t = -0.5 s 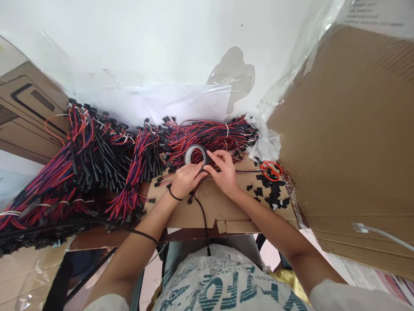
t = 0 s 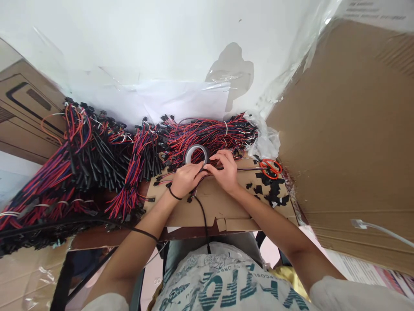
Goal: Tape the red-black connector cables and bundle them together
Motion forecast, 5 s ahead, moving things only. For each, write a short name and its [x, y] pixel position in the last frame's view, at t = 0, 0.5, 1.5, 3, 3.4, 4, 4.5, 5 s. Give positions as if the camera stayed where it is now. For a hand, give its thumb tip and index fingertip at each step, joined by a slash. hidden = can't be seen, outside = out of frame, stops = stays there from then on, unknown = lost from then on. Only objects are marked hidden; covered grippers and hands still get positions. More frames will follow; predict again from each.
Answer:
black tape roll with white core: [197, 155] [196, 156] [195, 156] [191, 157] [192, 156] [169, 142] stops
small piece of tape: hidden hidden hidden hidden [209, 165] [216, 152] [209, 169] [206, 170]
left hand: [207, 173]/[206, 164] [206, 171]/[206, 163] [201, 167]/[203, 160] [203, 166]/[202, 165] [204, 169]/[207, 164] [183, 153]/[184, 143] [205, 172]/[207, 175] [207, 171]/[205, 172]
right hand: [206, 164]/[209, 161] [206, 163]/[206, 158] [211, 162]/[210, 166] [207, 163]/[204, 168] [207, 165]/[205, 167] [214, 155]/[214, 150] [208, 169]/[202, 159] [206, 173]/[205, 169]

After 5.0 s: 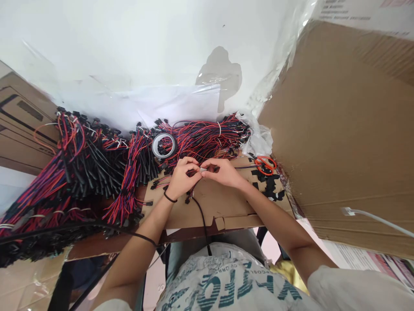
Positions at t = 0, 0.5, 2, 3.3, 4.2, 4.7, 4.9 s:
red-black connector cable: [204, 175] [204, 175] [204, 177] [217, 176] [209, 173] stops
small piece of tape: [202, 170] [215, 160] [209, 166] [219, 165] [208, 170] stops
left hand: [202, 171]/[201, 173] [189, 185]/[183, 187] [203, 187]/[200, 180] [212, 174]/[213, 179] [209, 171]/[208, 178] stops
right hand: [201, 173]/[201, 170] [213, 159]/[217, 162] [209, 165]/[211, 169] [217, 164]/[219, 166] [208, 170]/[207, 171] stops

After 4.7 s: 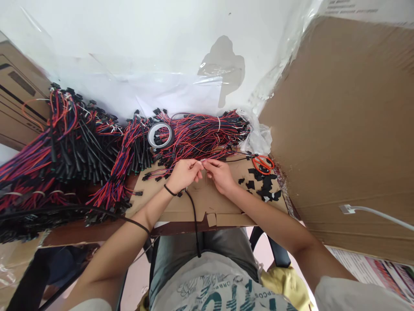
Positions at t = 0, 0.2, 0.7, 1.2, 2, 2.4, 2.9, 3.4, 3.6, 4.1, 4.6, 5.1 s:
right hand: [202, 163]/[202, 164] [202, 163]/[201, 163] [206, 160]/[205, 160] [207, 161]/[210, 164] [209, 160]/[213, 163] [209, 160]/[212, 164] [206, 163]/[209, 164] [207, 164]/[209, 165] [208, 164]/[209, 165] [207, 167]/[207, 168] [205, 164]/[207, 164] [204, 165]/[207, 164]

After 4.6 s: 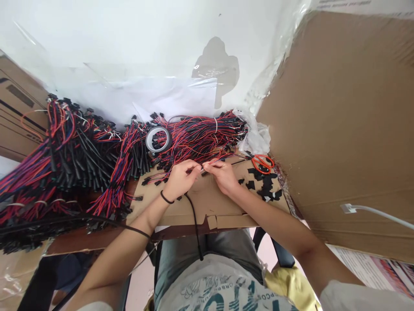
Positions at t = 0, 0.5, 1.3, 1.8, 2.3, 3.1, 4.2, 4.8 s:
black tape roll with white core: [158, 140] [158, 140] [158, 140] [158, 140] [158, 140] [158, 140] [151, 134] [161, 145]
red-black connector cable: [202, 166] [203, 167] [203, 167] [202, 167] [198, 170] [197, 176] [209, 172] [209, 172]
left hand: [204, 168]/[201, 174] [204, 171]/[202, 173] [204, 168]/[203, 173] [203, 168]/[201, 174] [194, 167]/[192, 173] [179, 173]/[177, 180] [156, 146]/[155, 141] [178, 157]/[178, 155]
right hand: [202, 167]/[205, 166] [202, 167]/[205, 167] [205, 165]/[205, 169] [203, 166]/[205, 172] [203, 169]/[205, 178] [212, 174]/[210, 179] [216, 168]/[216, 172] [226, 165]/[221, 169]

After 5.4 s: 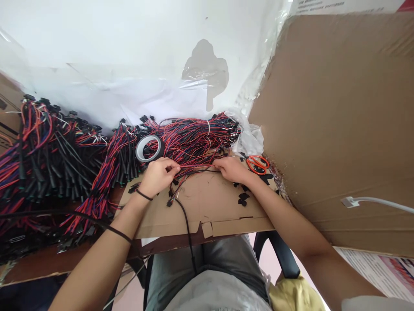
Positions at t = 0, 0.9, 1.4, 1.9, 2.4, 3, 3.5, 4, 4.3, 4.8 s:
black tape roll with white core: [149, 149] [149, 149] [149, 149] [194, 159] [194, 159] [189, 157] [186, 164] stops
left hand: [179, 167]/[180, 171] [177, 167]/[178, 173] [153, 156]/[157, 155] [201, 177]/[201, 170] [201, 178]/[203, 170] [195, 171]/[197, 166] [198, 174]/[199, 170] [198, 173]/[197, 169] [199, 175]/[198, 170] [201, 179]/[204, 172]
right hand: [222, 167]/[218, 172] [221, 167]/[218, 173] [215, 165]/[210, 165] [205, 164]/[203, 144] [210, 159]/[208, 161] [209, 162]/[209, 168] [216, 152]/[213, 139] [205, 165]/[198, 166] [205, 166]/[202, 169] [206, 166]/[206, 170]

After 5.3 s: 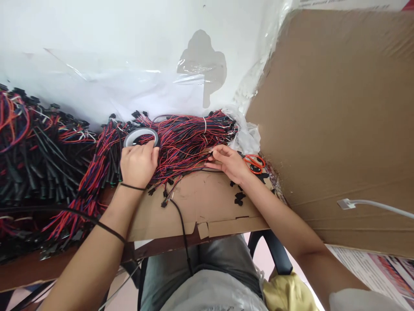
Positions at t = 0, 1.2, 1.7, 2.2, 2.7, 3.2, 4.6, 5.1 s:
red-black connector cable: hidden hidden hidden hidden [186, 176] [193, 180] [203, 172] [204, 171]
small piece of tape: [212, 153] [192, 171] [200, 167] [196, 180] [194, 168] [213, 154] [204, 165] [209, 161]
left hand: [159, 149]/[159, 144] [190, 169]/[189, 171] [165, 167]/[161, 169] [172, 167]/[171, 171] [185, 183]/[179, 185] [182, 196]/[179, 198] [204, 178]/[206, 178] [206, 174]/[207, 177]
right hand: [213, 152]/[214, 153] [196, 170]/[193, 163] [199, 166]/[201, 170] [193, 181]/[196, 183] [195, 168]/[196, 172] [211, 155]/[217, 158] [209, 164]/[210, 166] [209, 162]/[212, 163]

